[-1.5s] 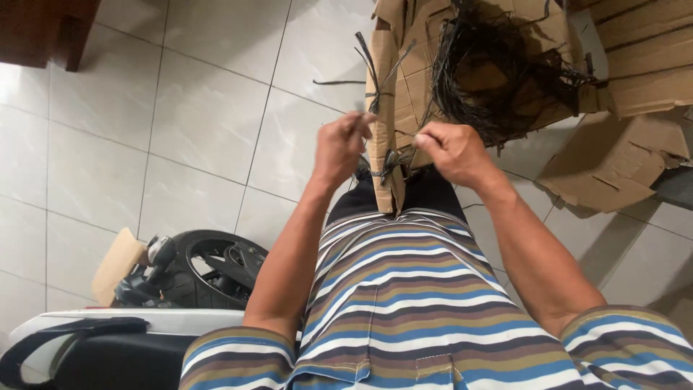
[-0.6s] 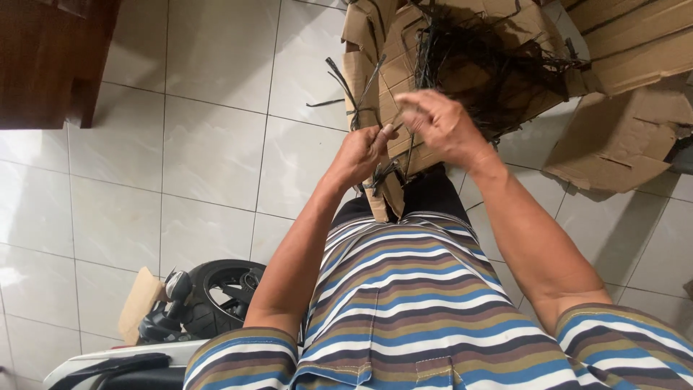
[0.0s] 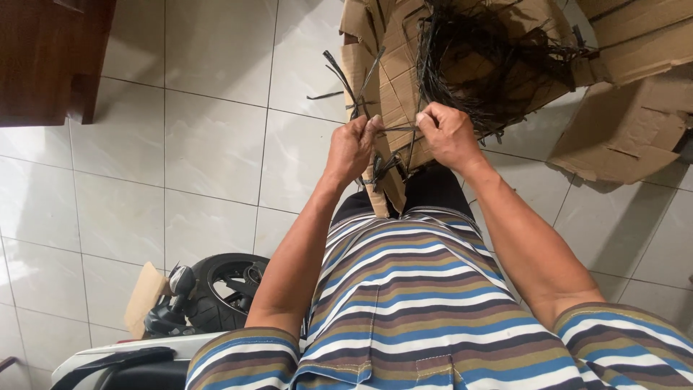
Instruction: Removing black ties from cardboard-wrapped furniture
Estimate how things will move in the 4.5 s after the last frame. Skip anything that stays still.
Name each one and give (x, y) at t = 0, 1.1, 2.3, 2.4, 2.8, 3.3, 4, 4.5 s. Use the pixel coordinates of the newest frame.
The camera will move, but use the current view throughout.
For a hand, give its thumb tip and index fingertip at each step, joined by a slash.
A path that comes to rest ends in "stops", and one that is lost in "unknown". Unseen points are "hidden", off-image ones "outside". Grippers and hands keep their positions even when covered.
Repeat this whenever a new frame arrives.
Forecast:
black plastic tie: (396, 128) (367, 134) (369, 131) (370, 131) (380, 138) (384, 134) (390, 136) (386, 131)
left hand: (381, 119)/(380, 136) (368, 117)/(374, 135) (343, 147)/(339, 160) (344, 141)/(349, 149) (351, 117)/(358, 139) (367, 136)/(362, 138) (375, 134)/(378, 135) (384, 140)/(386, 127)
right hand: (419, 118)/(420, 129) (372, 143)/(374, 139) (403, 122)/(406, 131) (408, 113)/(403, 124) (411, 97)/(411, 115) (419, 105)/(416, 120) (419, 106)/(415, 121) (408, 103)/(405, 122)

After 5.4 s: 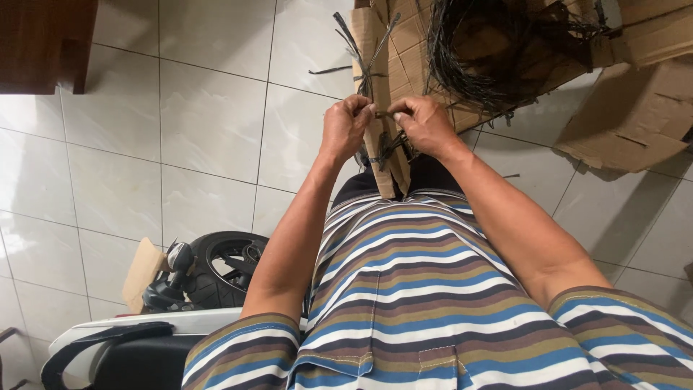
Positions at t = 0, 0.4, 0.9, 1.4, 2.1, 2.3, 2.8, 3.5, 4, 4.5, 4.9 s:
black plastic tie: (379, 113) (375, 112) (377, 111) (375, 112) (373, 112) (373, 113) (379, 118) (363, 113) stops
left hand: (373, 109)/(374, 109) (373, 109)/(375, 113) (374, 121)/(365, 99) (372, 121)/(364, 100) (369, 117)/(371, 112) (376, 120)/(372, 113) (362, 127)/(359, 132) (357, 114)/(341, 98) (332, 69)/(298, 43) (319, 75)/(287, 52) (339, 78)/(310, 55)
right hand: (399, 115)/(388, 113) (375, 119)/(377, 113) (379, 109)/(383, 104) (379, 118)/(373, 109) (379, 112)/(376, 116) (380, 112)/(376, 113) (398, 103)/(402, 107) (424, 116)/(422, 121) (438, 83)/(439, 81) (436, 73)/(438, 74) outside

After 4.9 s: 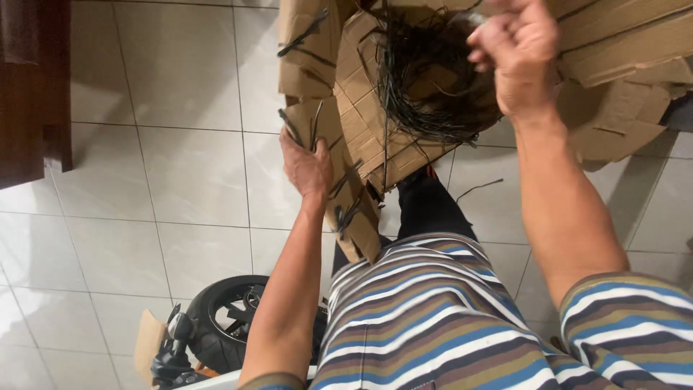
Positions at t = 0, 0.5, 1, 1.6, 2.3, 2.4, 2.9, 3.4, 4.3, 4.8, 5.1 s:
black plastic tie: (474, 22) (375, 213) (382, 199) (386, 188) (397, 179) (395, 180) (362, 194) (350, 204) (493, 156) (487, 88) (440, 73)
left hand: (321, 138)/(287, 123) (335, 169)/(358, 180) (264, 164)/(280, 171) (171, 182)/(190, 178) (188, 176)/(203, 183) (189, 180)/(203, 191) (214, 201)/(226, 216) (313, 190)/(322, 192) (271, 147)/(269, 163) (323, 124)/(330, 129) (367, 120)/(371, 130)
right hand: (484, 23)/(489, 1) (406, 231)/(396, 232) (466, 193)/(463, 202) (535, 164)/(530, 174) (573, 166)/(557, 194) (560, 170)/(545, 188) (517, 153)/(534, 132) (372, 214)/(362, 214) (506, 156)/(505, 157) (490, 93)/(490, 90) (446, 79)/(443, 80)

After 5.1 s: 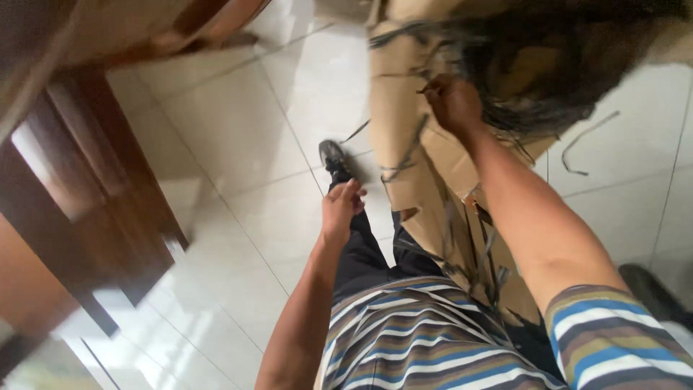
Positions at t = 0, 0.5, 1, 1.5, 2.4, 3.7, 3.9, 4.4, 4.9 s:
black plastic tie: (422, 90) (404, 121) (371, 98) (362, 118) (434, 111) (420, 120) (413, 119) (422, 119) (411, 113)
left hand: (350, 182)/(360, 188) (404, 136)/(403, 139) (356, 104)/(365, 101) (311, 105)/(317, 107) (424, 119)/(422, 118) (413, 107)/(410, 129) (410, 108)/(407, 130) (414, 102)/(406, 129) (408, 91)/(400, 124)
right hand: (431, 95)/(429, 95) (426, 114)/(421, 105) (432, 119)/(430, 118) (465, 125)/(459, 133) (446, 138)/(446, 147) (438, 130)/(443, 88) (437, 125)/(434, 126) (449, 122)/(447, 79) (415, 126)/(426, 118)

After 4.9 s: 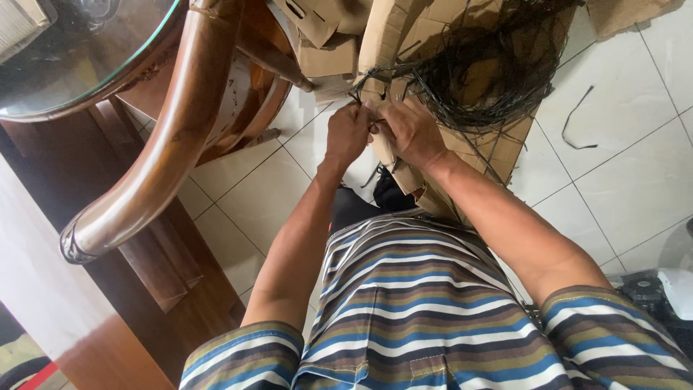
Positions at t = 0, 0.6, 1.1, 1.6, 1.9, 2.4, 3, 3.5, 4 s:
black plastic tie: (371, 117) (368, 129) (381, 121) (381, 126) (380, 129) (385, 131) (393, 132) (393, 136) (386, 127)
left hand: (367, 104)/(371, 127) (354, 128)/(356, 114) (379, 129)/(374, 134) (363, 135)/(365, 148) (359, 132)/(364, 142) (379, 137)/(370, 136) (387, 140)/(389, 147) (387, 143)/(392, 134) (389, 135)/(384, 137)
right hand: (374, 125)/(378, 118) (379, 134)/(393, 135) (384, 123)/(380, 122) (401, 100)/(403, 114) (397, 95)/(401, 106) (418, 92)/(413, 107) (419, 95)/(415, 111) (407, 107)/(405, 122) (389, 132)/(381, 130)

